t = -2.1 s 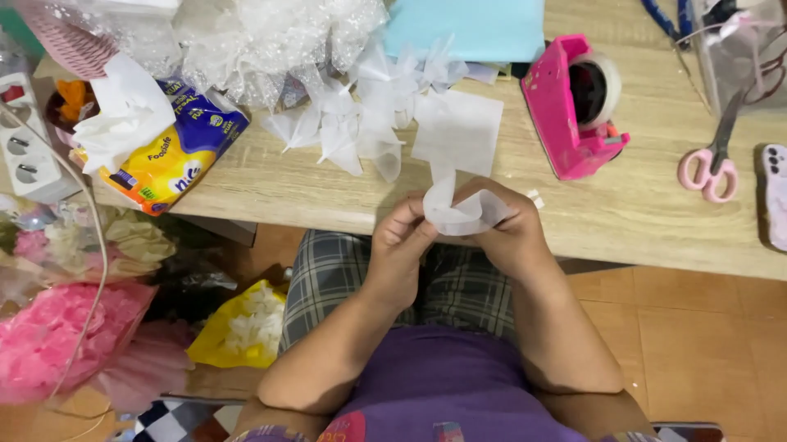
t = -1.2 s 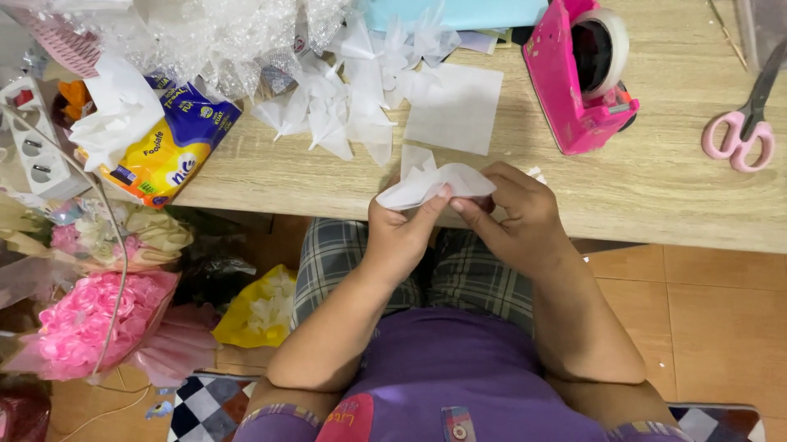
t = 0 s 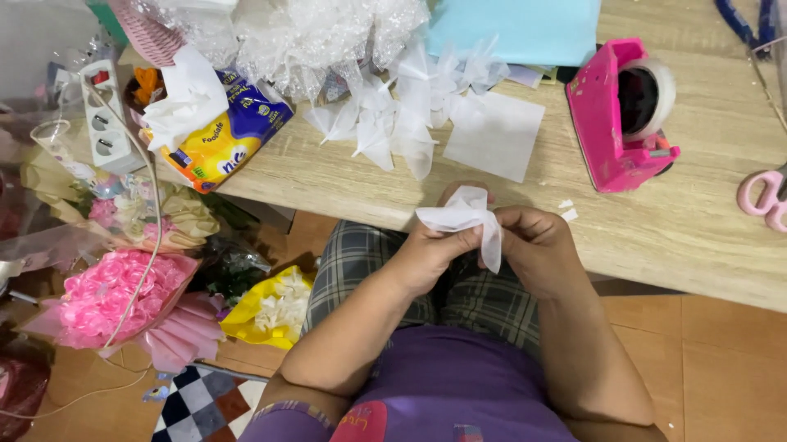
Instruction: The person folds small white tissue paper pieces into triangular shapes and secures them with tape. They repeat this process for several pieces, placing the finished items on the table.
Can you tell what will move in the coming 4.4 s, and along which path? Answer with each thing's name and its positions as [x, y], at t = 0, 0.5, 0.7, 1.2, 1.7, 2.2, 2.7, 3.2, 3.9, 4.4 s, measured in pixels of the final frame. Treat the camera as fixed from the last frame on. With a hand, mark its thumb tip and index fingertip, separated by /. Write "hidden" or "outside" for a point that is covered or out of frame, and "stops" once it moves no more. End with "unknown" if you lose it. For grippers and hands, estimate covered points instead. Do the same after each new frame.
white tissue paper piece: [467, 221] [490, 241] [482, 238] [495, 247] [491, 254] [481, 229] [443, 211] [460, 219] [503, 152] [513, 147]
folded white tissue petal: [416, 147] [416, 147] [416, 147] [416, 147] [416, 147] [416, 147] [416, 147] [416, 147] [415, 143] [441, 164]
left hand: [488, 223]/[494, 208] [490, 253]/[499, 220] [498, 264]/[493, 209] [497, 249]/[491, 237] [494, 249]/[493, 243] [486, 228]/[482, 221] [464, 214]/[456, 203] [480, 228]/[474, 214] [379, 114]/[387, 112] [404, 126]/[396, 115]
right hand: [488, 236]/[485, 229] [493, 247]/[487, 231] [491, 242]/[490, 208] [496, 250]/[494, 232] [503, 254]/[498, 238] [493, 241]/[488, 226] [545, 275]/[558, 217] [473, 230]/[481, 243] [507, 193]/[508, 184] [514, 184]/[516, 174]

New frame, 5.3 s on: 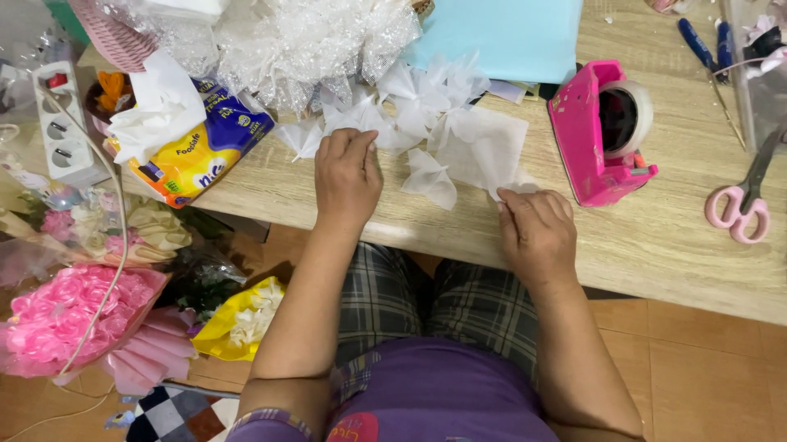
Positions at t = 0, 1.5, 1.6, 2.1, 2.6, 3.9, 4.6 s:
white tissue paper piece: [499, 166] [454, 231] [469, 242] [488, 250] [453, 190] [336, 171] [351, 161]
folded white tissue petal: hidden hidden hidden hidden hidden [419, 113] [472, 154]
left hand: [366, 146]/[375, 139] [375, 182]/[485, 187] [385, 199]/[489, 216] [489, 266]/[487, 214] [433, 194]/[439, 194] [315, 182]/[330, 192] [331, 174]/[341, 176]
right hand: [501, 202]/[501, 193] [466, 261]/[464, 247] [485, 238]/[516, 208] [493, 241]/[510, 236] [511, 212]/[527, 187] [438, 149]/[412, 126] [442, 182]/[445, 180]

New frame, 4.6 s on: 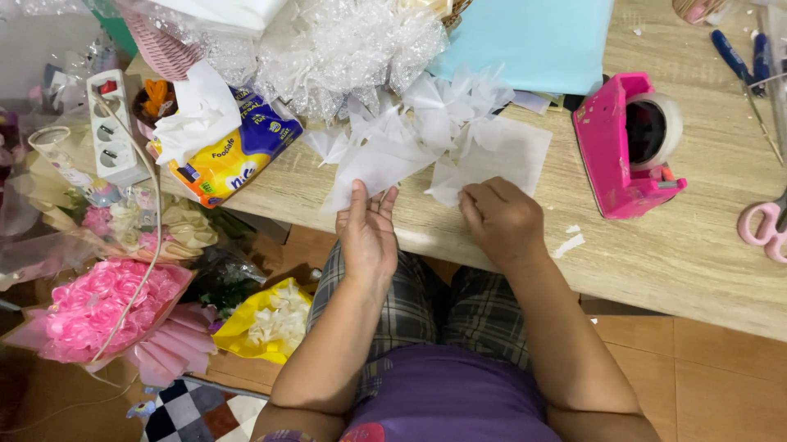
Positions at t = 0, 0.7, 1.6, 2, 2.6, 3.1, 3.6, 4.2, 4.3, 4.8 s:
white tissue paper piece: [375, 169] [378, 175] [459, 202] [464, 206] [458, 225] [474, 201] [473, 204] [478, 223] [480, 229] [453, 217]
white tissue paper square: [507, 156] [526, 174] [529, 182] stops
left hand: [356, 181]/[365, 183] [360, 185]/[369, 185] [432, 201]/[443, 213] [454, 215]/[463, 222] [460, 217]/[461, 209] [474, 225]/[458, 207] [469, 225]/[447, 200] [480, 233]/[471, 213] [481, 238]/[470, 221] [468, 229]/[462, 214]
right hand: [463, 191]/[466, 190] [507, 210]/[515, 203] [459, 222]/[458, 222] [476, 215]/[486, 203] [468, 231]/[479, 232] [478, 224]/[496, 214] [480, 225]/[489, 211] [480, 232]/[492, 213] [476, 230]/[488, 216] [476, 235]/[475, 232]

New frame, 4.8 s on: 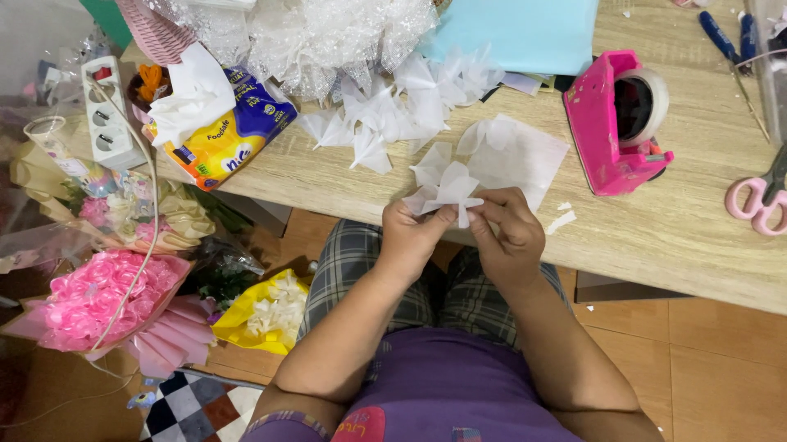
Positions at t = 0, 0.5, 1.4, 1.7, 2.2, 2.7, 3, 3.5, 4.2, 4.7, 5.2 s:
white tissue paper piece: [448, 193] [442, 181] [463, 200] [535, 186] [603, 151] [602, 153] [601, 148] [600, 153] [561, 198] [558, 202] [546, 204]
pink tape dispenser: [615, 124] [615, 124] [615, 124] [615, 124] [623, 106] [631, 101] [635, 102] [628, 117] stops
left hand: [462, 204]/[457, 190] [467, 197]/[462, 191] [491, 210]/[487, 196] [549, 205]/[547, 191] [635, 167]/[630, 168] [626, 168]/[625, 166] [632, 161]/[628, 164] [621, 170]/[604, 174] [573, 220]/[551, 227] [561, 220]/[553, 228] [552, 218]/[547, 206]
right hand: [470, 209]/[469, 206] [473, 202]/[470, 197] [517, 213]/[542, 174] [683, 136]/[677, 148] [662, 137]/[657, 148] [650, 166]/[647, 175] [650, 167]/[647, 177] [656, 180]/[649, 194] [563, 231]/[567, 236] [566, 226]/[571, 219] [550, 224]/[544, 218]

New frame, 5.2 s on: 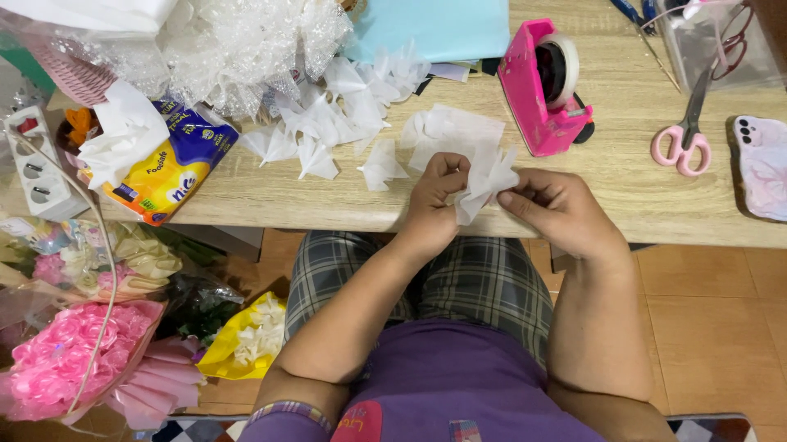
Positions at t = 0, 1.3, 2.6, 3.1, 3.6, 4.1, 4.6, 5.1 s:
white tissue paper piece: [486, 179] [439, 158] [440, 172] [432, 171] [440, 173] [455, 180] stops
left hand: [492, 191]/[487, 182] [462, 170]/[455, 169] [467, 178]/[453, 186] [457, 175]/[450, 179] [464, 174]/[455, 166] [477, 188]/[469, 174] [477, 190]/[470, 183] [472, 186]/[466, 175]
right hand: [492, 198]/[486, 193] [483, 191]/[500, 174] [465, 196]/[471, 186] [451, 214]/[486, 173] [472, 196]/[471, 198] [487, 189]/[496, 179] [489, 189]/[500, 182] [474, 193]/[477, 182]

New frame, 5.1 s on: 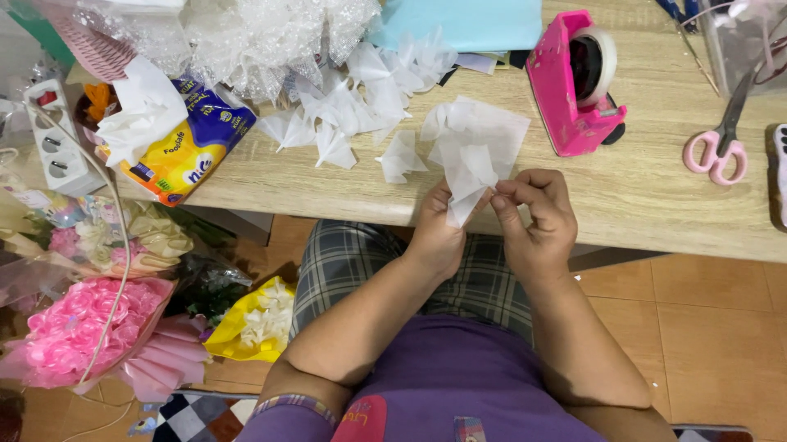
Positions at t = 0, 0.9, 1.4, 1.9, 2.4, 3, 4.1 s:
white tissue paper piece: [470, 179] [445, 171] [295, 131] [304, 133] stops
folded white tissue petal: [401, 157] [401, 157] [401, 157] [391, 155] [383, 99] [387, 93] hidden
folded white tissue petal: [445, 120] [445, 120] [445, 120] [445, 120] [445, 123] [444, 126] [460, 85]
white tissue paper square: [487, 133] [487, 133] [487, 133] [487, 133] [487, 133] [487, 133] [440, 205]
left hand: [494, 184]/[487, 172] [455, 181]/[445, 176] [306, 160]/[297, 160] [300, 163]/[303, 154] [340, 160]/[299, 145] [338, 160]/[303, 148] [366, 174]/[448, 156]
right hand: [496, 192]/[499, 180] [470, 190]/[491, 172] [400, 192]/[400, 171] [398, 188]/[405, 169] [391, 111]/[392, 115] [472, 122]/[472, 107] [434, 234]/[432, 236]

